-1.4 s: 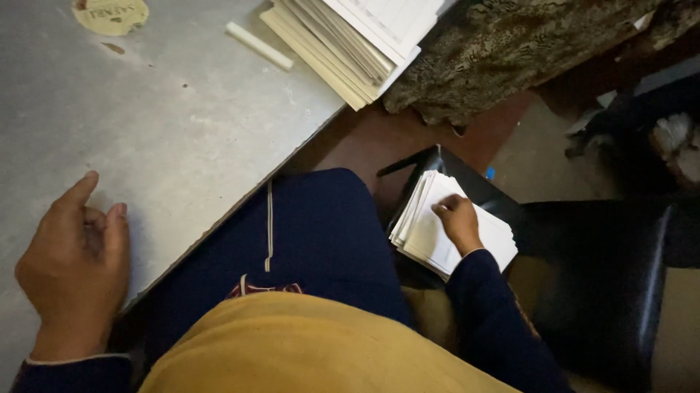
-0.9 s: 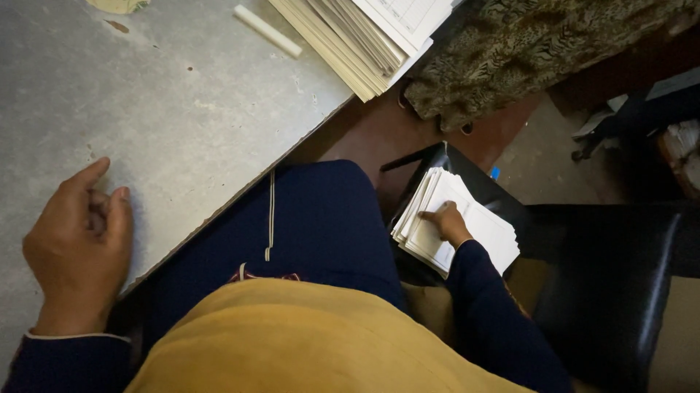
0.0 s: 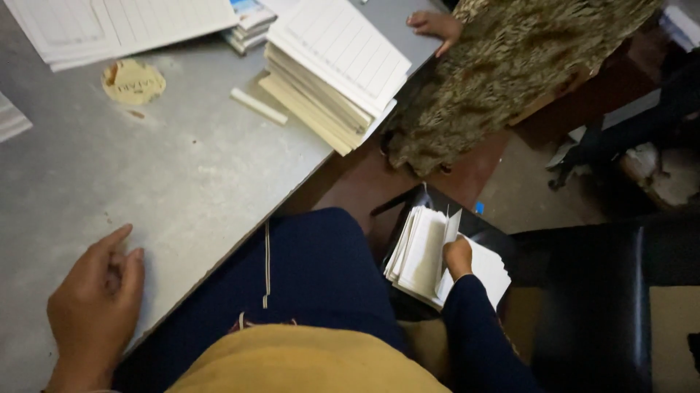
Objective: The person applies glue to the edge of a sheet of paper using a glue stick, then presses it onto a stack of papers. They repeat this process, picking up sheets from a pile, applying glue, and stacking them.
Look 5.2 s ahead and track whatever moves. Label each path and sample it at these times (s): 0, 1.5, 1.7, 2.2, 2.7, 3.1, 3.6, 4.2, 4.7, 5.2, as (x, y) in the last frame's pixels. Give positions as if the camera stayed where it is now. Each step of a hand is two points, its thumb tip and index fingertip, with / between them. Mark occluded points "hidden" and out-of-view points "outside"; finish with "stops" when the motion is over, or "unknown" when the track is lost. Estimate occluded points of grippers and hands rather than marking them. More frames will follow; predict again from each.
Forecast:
folded printed form sheet: (459, 251) (426, 71) (101, 149) (108, 217) (88, 225) (143, 181) (92, 221) (98, 216) stops
left hand: (135, 255)/(126, 228) (101, 285)/(83, 257) (42, 320)/(15, 292) (55, 332)/(55, 316) (111, 292)/(108, 280) (129, 267)/(107, 235) (98, 243)/(68, 264) (98, 242)/(81, 257) stops
right hand: (452, 247)/(450, 241) (434, 174)/(422, 141) (212, 237)/(182, 205) (209, 264)/(177, 263) (193, 240)/(164, 234) (267, 170)/(264, 170) (189, 291)/(145, 267) (197, 275)/(168, 258) stops

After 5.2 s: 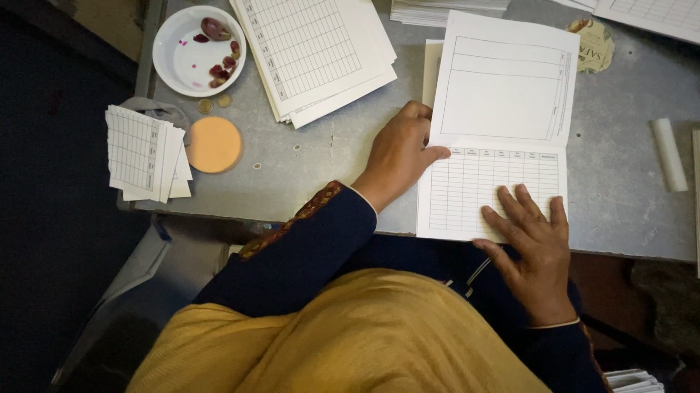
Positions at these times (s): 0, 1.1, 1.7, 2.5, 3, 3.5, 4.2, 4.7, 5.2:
white glue stick: (668, 155) (668, 155) (668, 155) (562, 121) (585, 82) (579, 224) (655, 205) stops
folded printed form sheet: (498, 143) (497, 147) (492, 144) (496, 139) (499, 138) (491, 135) (499, 163) (494, 172) (483, 171)
left hand: (449, 153)/(431, 149) (444, 154)/(448, 97) (518, 172)/(533, 136) (533, 167)/(531, 114) (534, 164)/(533, 107) (535, 161)/(532, 109) (513, 177)/(524, 133) (438, 179)/(447, 132) (432, 210)/(449, 165)
right hand: (478, 241)/(484, 211) (472, 245)/(482, 212) (499, 235)/(509, 211) (568, 120)/(571, 117) (580, 82)/(586, 67) (596, 224)/(586, 228) (495, 262)/(493, 238) (504, 265)/(492, 260) (520, 191)/(523, 197)

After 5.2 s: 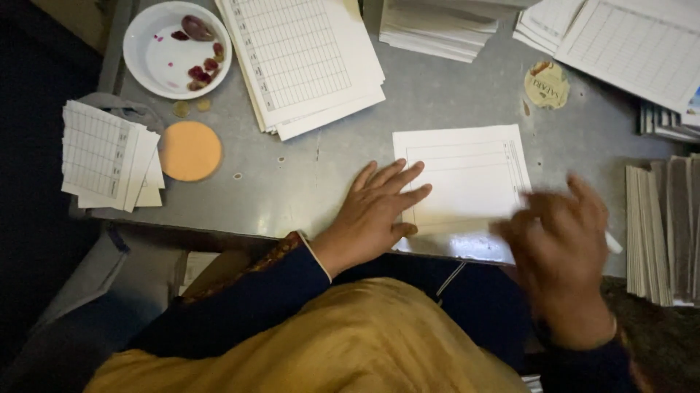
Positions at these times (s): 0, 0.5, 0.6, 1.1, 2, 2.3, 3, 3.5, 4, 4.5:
white glue stick: (611, 242) (611, 242) (611, 242) (611, 242) (611, 242) (611, 242) (611, 242) (593, 222) (513, 187) (465, 245)
folded printed form sheet: (464, 196) (460, 179) (460, 179) (463, 176) (462, 178) (460, 177) (461, 179) (476, 153) stops
left hand: (412, 229)/(431, 187) (401, 223)/(405, 183) (401, 221)/(420, 175) (410, 221)/(427, 166) (403, 219)/(423, 169) (403, 221)/(423, 169) (454, 206)/(476, 191) (476, 192)/(493, 162) (494, 197)/(498, 159) (476, 207)/(497, 161)
right hand: (498, 220)/(501, 226) (438, 150)/(437, 140) (438, 151)/(436, 139) (434, 147)/(441, 145) (436, 147)/(434, 140) (455, 163)/(457, 153) (498, 180)/(475, 179) (590, 223)/(605, 206) (518, 190)/(519, 180) (478, 244)/(475, 244)

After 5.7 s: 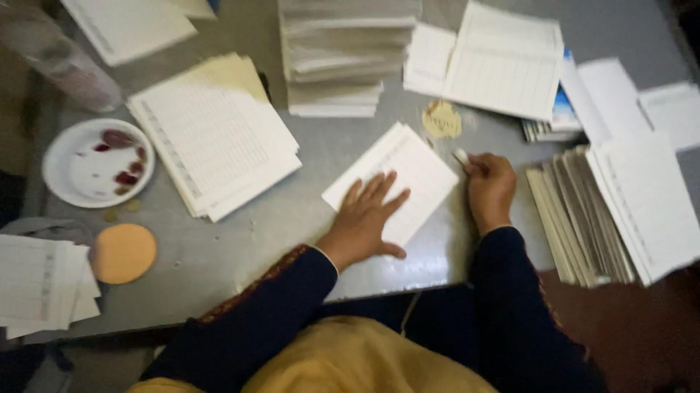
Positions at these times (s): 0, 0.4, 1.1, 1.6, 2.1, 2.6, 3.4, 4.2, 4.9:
white glue stick: (466, 162) (433, 169) (495, 164) (505, 171) stops
folded printed form sheet: (392, 188) (390, 197) (388, 251) (214, 135) hidden hidden (209, 126) stops
folded printed form sheet: hidden hidden hidden hidden outside outside outside (387, 193) (384, 192)
left hand: (404, 259)/(407, 193) (402, 269)/(408, 202) (385, 304)/(394, 284) (188, 165)/(138, 141) (351, 202)/(364, 162) (407, 225)/(431, 205) (396, 227)/(415, 214) (303, 227)/(320, 212) (334, 240)/(340, 219)
right hand: (466, 166)/(470, 165) (437, 170)/(434, 165) (498, 169)/(509, 158) (495, 207)/(519, 186) (608, 391)/(609, 389) outside outside (406, 277)/(389, 253) (407, 275)/(390, 254)

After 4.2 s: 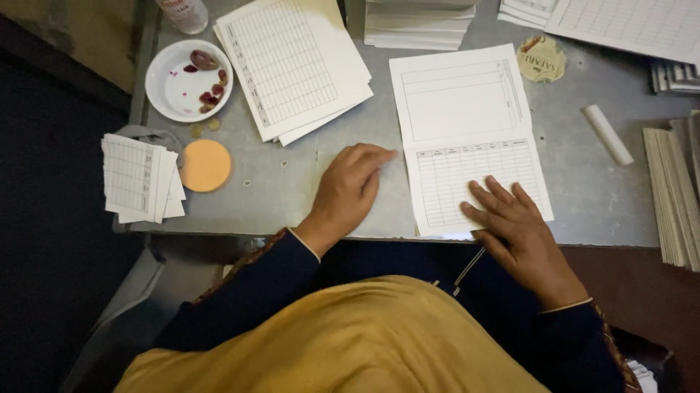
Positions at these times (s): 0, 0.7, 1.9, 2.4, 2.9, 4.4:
left hand: (374, 170)/(394, 156) (403, 189)/(411, 168) (427, 208)/(420, 139) (425, 199)/(420, 147) (416, 196)/(422, 185) (429, 191)/(414, 180)
right hand: (473, 234)/(458, 209) (473, 233)/(458, 209) (465, 229)/(462, 229) (458, 230)/(459, 224) (484, 211)/(476, 201) (450, 233)/(430, 228)

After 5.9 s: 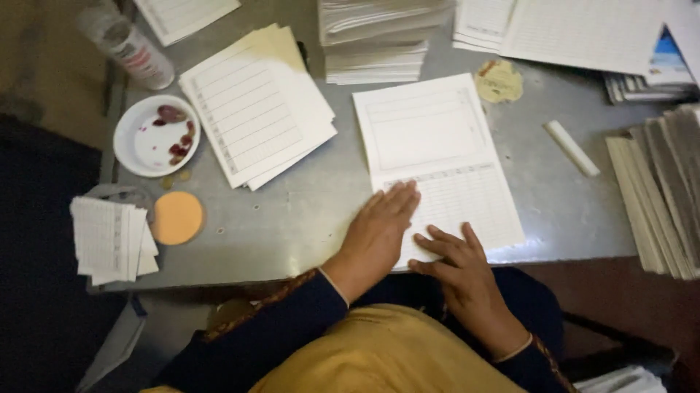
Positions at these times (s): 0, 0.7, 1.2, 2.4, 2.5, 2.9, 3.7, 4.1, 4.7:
white glue stick: (572, 147) (573, 148) (488, 165) (543, 265) (556, 248) (591, 219) stops
folded printed form sheet: (435, 169) (438, 180) (435, 179) (431, 175) (432, 173) (444, 195) (431, 204) (434, 206) (420, 171)
left hand: (405, 230)/(419, 195) (456, 192)/(460, 153) (456, 192)/(458, 153) (458, 190)/(458, 151) (458, 191)/(459, 152) (467, 204)/(462, 160) (388, 221)/(385, 173) (390, 233)/(387, 182) (379, 233)/(370, 164)
right hand: (441, 269)/(410, 268) (560, 159)/(572, 142) (497, 167)/(493, 165) (550, 257)/(538, 260) (566, 252)/(555, 244) (463, 286)/(462, 251) (457, 285)/(447, 280) (468, 279)/(470, 274) (397, 163)/(395, 152)

